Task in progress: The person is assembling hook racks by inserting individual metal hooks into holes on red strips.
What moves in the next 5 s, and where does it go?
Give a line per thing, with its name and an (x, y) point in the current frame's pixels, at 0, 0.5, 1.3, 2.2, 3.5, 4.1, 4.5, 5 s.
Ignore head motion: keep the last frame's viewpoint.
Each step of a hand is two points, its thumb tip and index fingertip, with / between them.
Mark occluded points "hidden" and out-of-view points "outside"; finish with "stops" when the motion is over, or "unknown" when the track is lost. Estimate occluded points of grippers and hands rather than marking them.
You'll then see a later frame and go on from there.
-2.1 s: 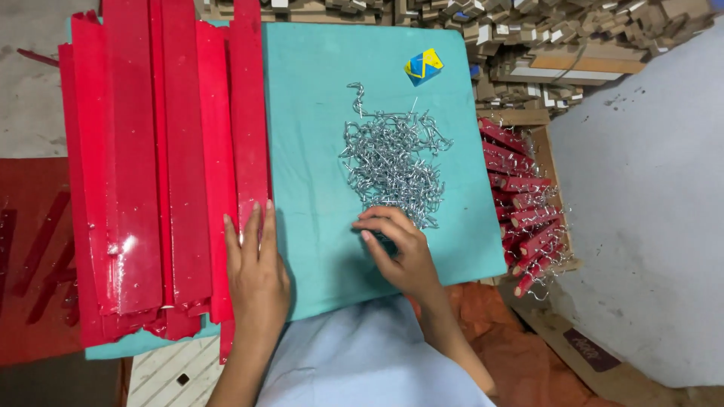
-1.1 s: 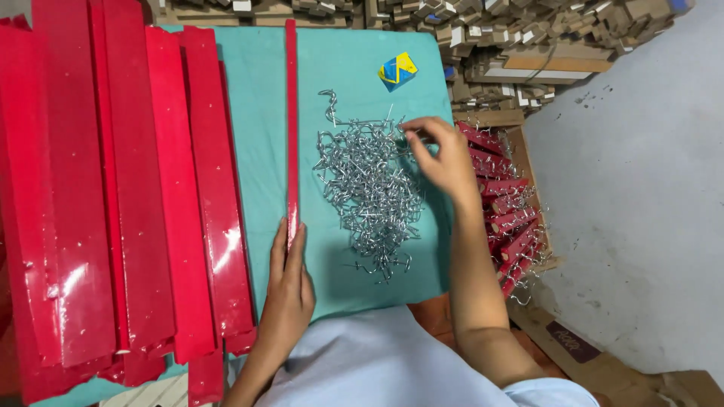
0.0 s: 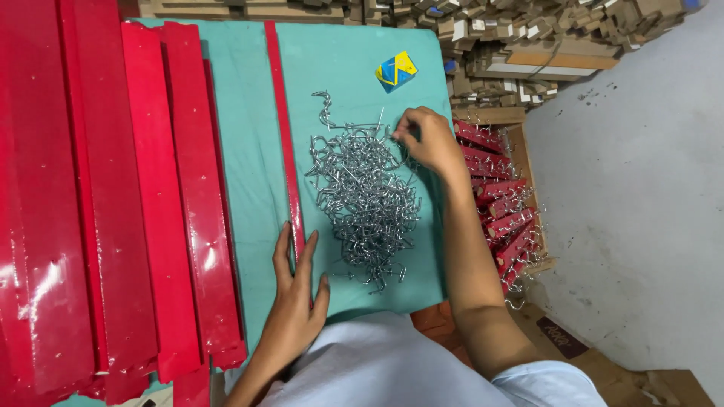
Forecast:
small metal screw eye: (395, 136) (382, 87) (277, 69) (274, 74) (274, 72) (271, 68) hidden hidden
left hand: (325, 279)/(316, 234) (326, 272)/(311, 228) (320, 275)/(299, 225) (307, 281)/(300, 226) stops
right hand: (398, 136)/(399, 136) (389, 91)/(389, 88) (284, 69)/(282, 67) (289, 80)/(270, 62) (278, 82)/(276, 62) (288, 71)/(272, 65) (283, 68)/(288, 71) (284, 70)/(291, 71)

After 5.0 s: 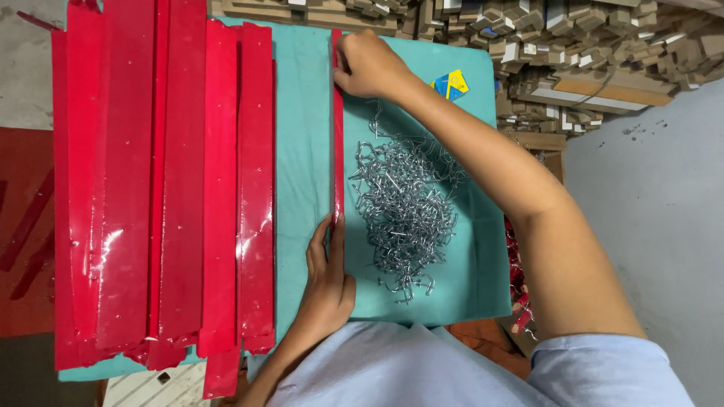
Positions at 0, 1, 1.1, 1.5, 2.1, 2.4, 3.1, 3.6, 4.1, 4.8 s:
small metal screw eye: hidden hidden hidden hidden (385, 122) (391, 114) (341, 246) (337, 242) (338, 250) (338, 250)
left hand: (341, 275)/(341, 221) (341, 276)/(341, 220) (341, 276)/(341, 220) (342, 276)/(342, 219) (343, 261)/(331, 215) (359, 283)/(321, 226) (349, 281)/(332, 232) (341, 293)/(330, 231) stops
right hand: (341, 72)/(349, 73) (343, 72)/(340, 63) (338, 66)/(341, 62) (332, 66)/(346, 66) (391, 123)/(386, 121) (396, 114)/(396, 113) (340, 243)/(342, 243) (335, 247)/(341, 251) (339, 249)/(339, 247) (340, 250)/(344, 251)

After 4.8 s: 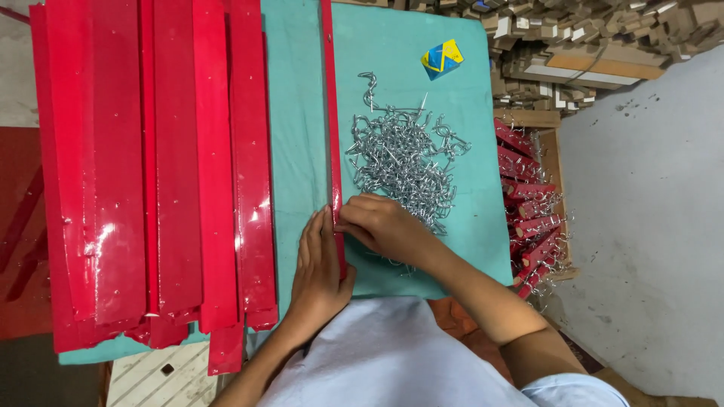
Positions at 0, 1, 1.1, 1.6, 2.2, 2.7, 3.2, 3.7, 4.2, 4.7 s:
small metal screw eye: (328, 37) (328, 37) (328, 37) (328, 37) (328, 37) (328, 37) (328, 37) (328, 37) (308, 38) (310, 46)
small metal screw eye: (337, 226) (339, 226) (338, 226) (339, 226) (337, 220) (341, 223) (338, 224) (320, 224) (302, 224) hidden
left hand: (344, 269)/(329, 211) (343, 266)/(328, 210) (343, 265)/(328, 210) (344, 267)/(329, 211) (345, 266)/(329, 211) (345, 262)/(331, 210) (342, 262)/(330, 214) (340, 262)/(325, 211) (333, 250)/(295, 208) (339, 262)/(307, 212)
right hand: (339, 226)/(343, 227) (341, 227)/(338, 219) (337, 226)/(345, 223) (337, 225)/(345, 222) (333, 224)/(342, 218) (343, 222)/(349, 225) (340, 229)/(338, 221) (341, 213)/(351, 227) (419, 177)/(421, 159) (442, 172)/(436, 172)

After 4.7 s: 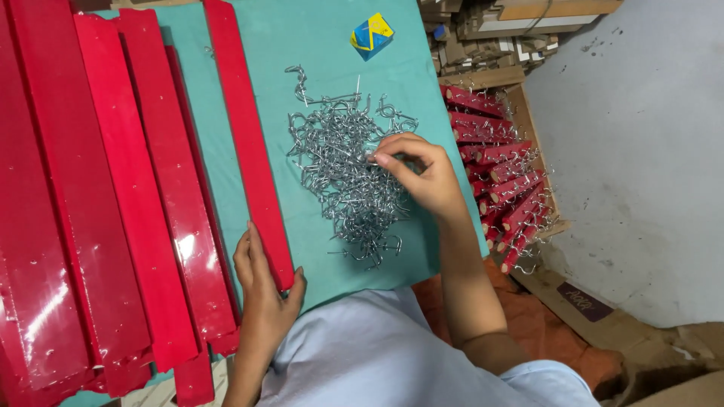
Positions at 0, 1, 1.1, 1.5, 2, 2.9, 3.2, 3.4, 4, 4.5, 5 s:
red strip: (249, 145) (255, 152) (256, 153) (258, 158) (258, 158) (259, 160) (260, 158) (260, 155) stops
metal hook: (371, 158) (319, 239) (313, 247) (296, 262) (304, 259) (306, 259) (303, 262) (301, 259) (301, 270) stops
left hand: (299, 270)/(250, 226) (314, 282)/(255, 227) (313, 285)/(256, 223) (312, 283)/(259, 224) (310, 283)/(260, 224) (312, 280)/(260, 224) (312, 283)/(261, 223) (311, 284)/(261, 223) (319, 284)/(263, 227) stops
right hand: (379, 158)/(374, 159) (312, 254)/(297, 243) (300, 260)/(285, 253) (282, 264)/(281, 256) (295, 258)/(297, 259) (299, 252)/(306, 263) (307, 251)/(310, 260) (304, 249)/(307, 258) (310, 267)/(310, 262) (309, 267)/(315, 277) (328, 269)/(314, 272)

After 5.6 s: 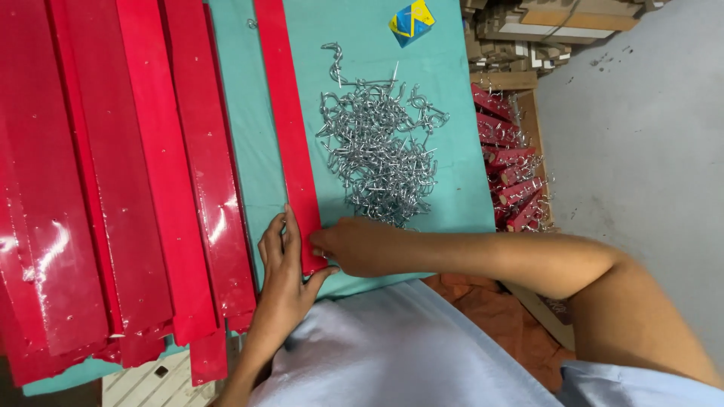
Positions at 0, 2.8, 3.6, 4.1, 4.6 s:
red strip: (288, 130) hidden (283, 146) (280, 143) (280, 139)
metal hook: (320, 252) (332, 243) (311, 246) (316, 257) (316, 257)
dark red strip: (208, 158) hidden (251, 219) (249, 220) (241, 183)
bright red strip: (169, 170) hidden (160, 112) (160, 115) (220, 232)
right hand: (337, 256)/(332, 261) (331, 240)/(337, 262) (318, 253)/(322, 264) (329, 249)/(349, 239) (392, 173)/(385, 169)

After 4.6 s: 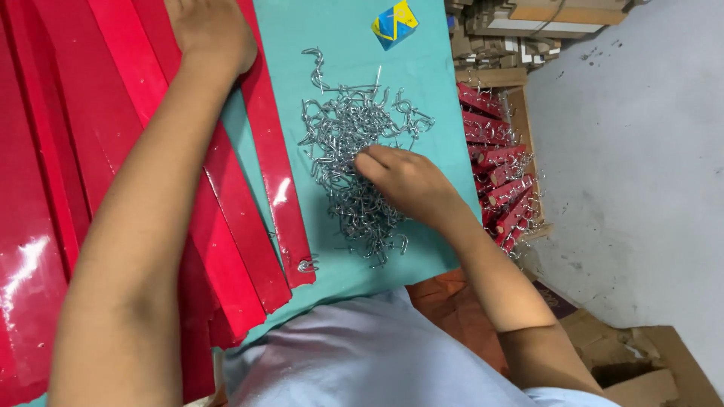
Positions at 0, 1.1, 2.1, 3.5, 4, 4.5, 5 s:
red strip: (268, 141) (257, 150) (257, 150) (270, 137) (264, 138) (258, 152) (266, 149)
metal hook: hidden (334, 198) (292, 196) hidden hidden (287, 201) (300, 205)
dark red strip: (230, 187) (210, 153) (210, 153) (210, 153) (210, 153) (210, 153) (223, 159)
bright red strip: (209, 237) (175, 164) (175, 164) (175, 164) (175, 164) (175, 164) (192, 178)
left hand: (227, 38)/(223, 24) (317, 211)/(317, 189) (260, 246)/(272, 200) (307, 253)/(294, 179) (319, 252)/(299, 180) (264, 259)/(241, 184) (286, 276)/(289, 231)
right hand: (380, 176)/(372, 173) (340, 201)/(337, 195) (295, 196)/(305, 196) (294, 201)/(280, 191) (299, 197)/(294, 202) (285, 209)/(283, 197) (305, 207)/(314, 203)

